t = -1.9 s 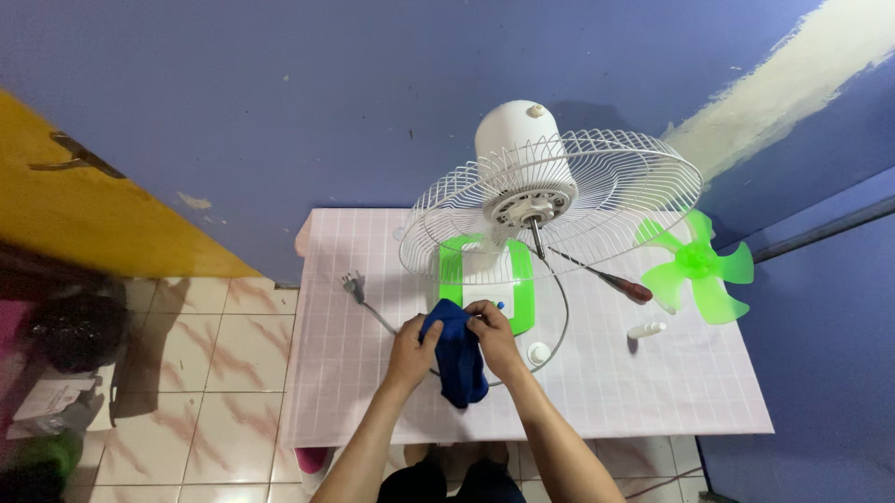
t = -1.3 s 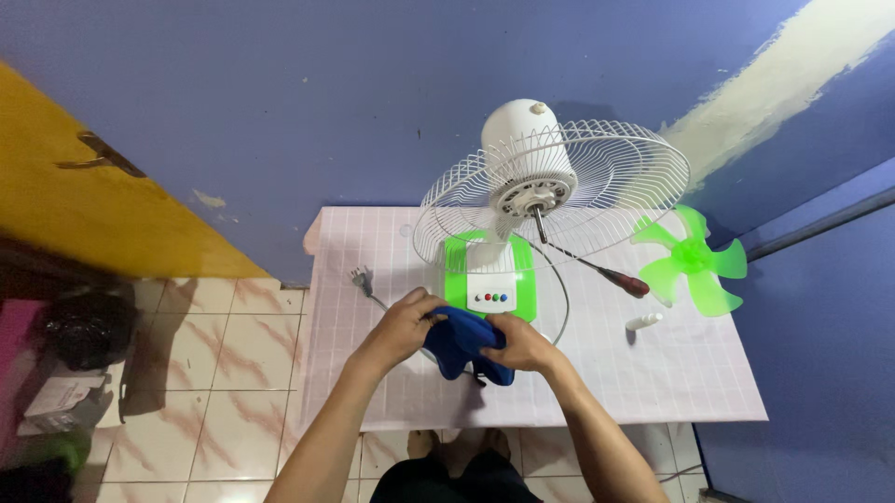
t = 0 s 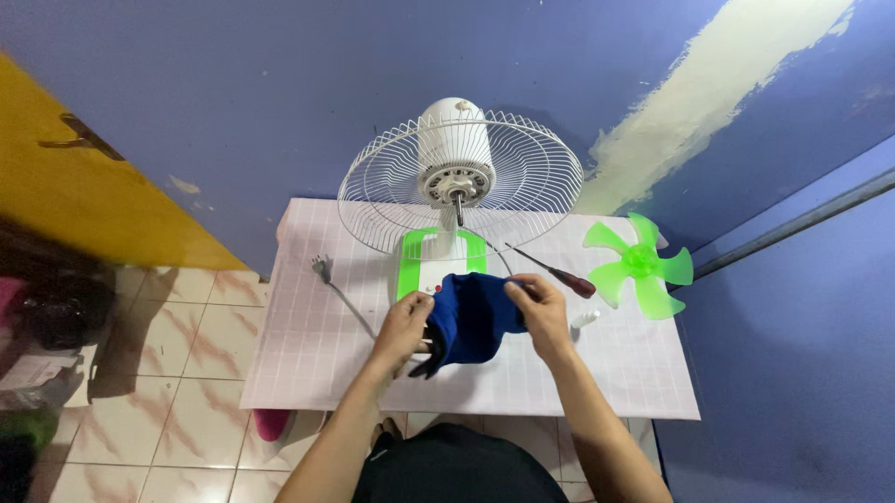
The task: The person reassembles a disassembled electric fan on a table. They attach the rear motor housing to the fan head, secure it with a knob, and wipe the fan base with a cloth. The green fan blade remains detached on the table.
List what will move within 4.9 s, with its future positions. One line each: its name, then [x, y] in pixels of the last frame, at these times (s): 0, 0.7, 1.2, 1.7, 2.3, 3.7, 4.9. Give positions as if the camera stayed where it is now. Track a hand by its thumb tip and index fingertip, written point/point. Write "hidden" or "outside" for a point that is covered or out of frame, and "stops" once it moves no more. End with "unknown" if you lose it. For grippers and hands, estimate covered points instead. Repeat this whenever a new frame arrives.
dark blue cloth: [470, 321] [468, 341] [442, 334] [421, 350] [393, 310] [373, 265] [375, 274]
left hand: [431, 301]/[438, 306] [452, 342]/[442, 319] [424, 324]/[414, 310] [417, 326]/[417, 329] [404, 292]/[400, 275] [415, 237]/[413, 231] [403, 257]/[406, 246]
right hand: [509, 288]/[508, 283] [483, 323]/[475, 306] [481, 316]/[479, 300] [428, 339]/[434, 316] [452, 297]/[457, 283] [440, 286]/[447, 264] [425, 288]/[448, 267]

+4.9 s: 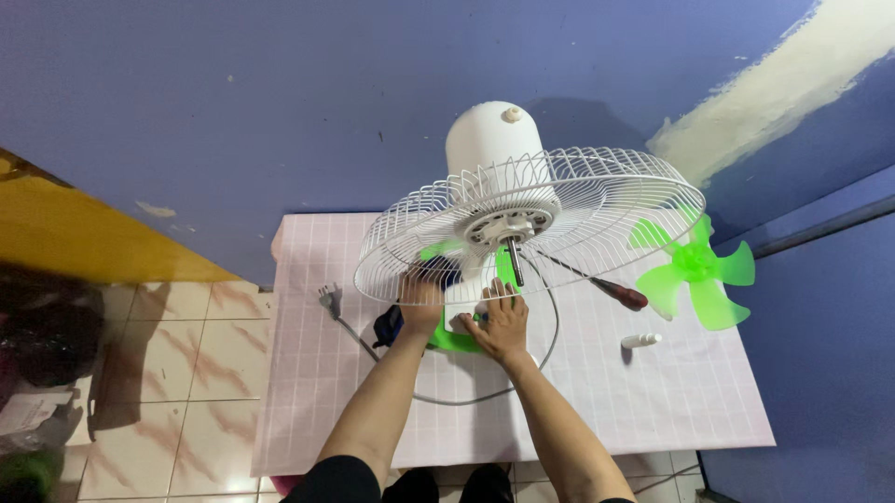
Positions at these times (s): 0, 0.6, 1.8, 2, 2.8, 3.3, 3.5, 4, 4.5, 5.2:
dark blue cloth: [406, 305] [403, 301] [391, 281] [395, 289] [405, 349] [408, 375] [441, 360] [509, 336] [486, 297] [498, 309]
left hand: [436, 282]/[438, 268] [442, 276]/[448, 256] [444, 244]/[444, 224] [448, 246]/[448, 227] [439, 328]/[441, 310] [445, 346]/[441, 328] [461, 347]/[434, 331] [463, 329]/[453, 311] [448, 334]/[435, 308] [449, 332]/[432, 305]
right hand: [465, 317]/[488, 289] [460, 322]/[467, 318] [459, 325]/[455, 315] [457, 325]/[456, 316] [464, 327]/[462, 311] [475, 324]/[473, 303] [476, 339]/[476, 329] [494, 328]/[494, 300] [429, 286]/[426, 265] [500, 312]/[483, 301]

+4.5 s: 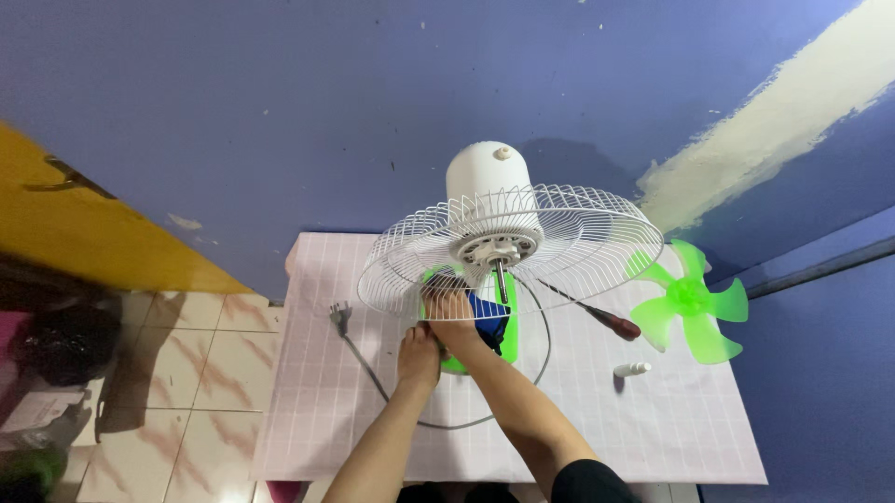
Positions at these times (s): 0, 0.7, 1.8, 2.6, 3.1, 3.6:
dark blue cloth: [484, 320] [494, 332] [555, 328] stops
green fan blade: [688, 296] [688, 296] [711, 285] [731, 272] [759, 333] [638, 379]
left hand: [445, 353]/[434, 328] [447, 351]/[432, 324] [677, 314]/[663, 294] [681, 299]/[666, 282] [745, 348]/[717, 299] [646, 397]/[622, 359]
right hand: [430, 306]/[428, 286] [495, 335]/[479, 323] [708, 319]/[713, 305] [745, 291]/[745, 287] [791, 358]/[776, 350] [663, 376]/[653, 369]

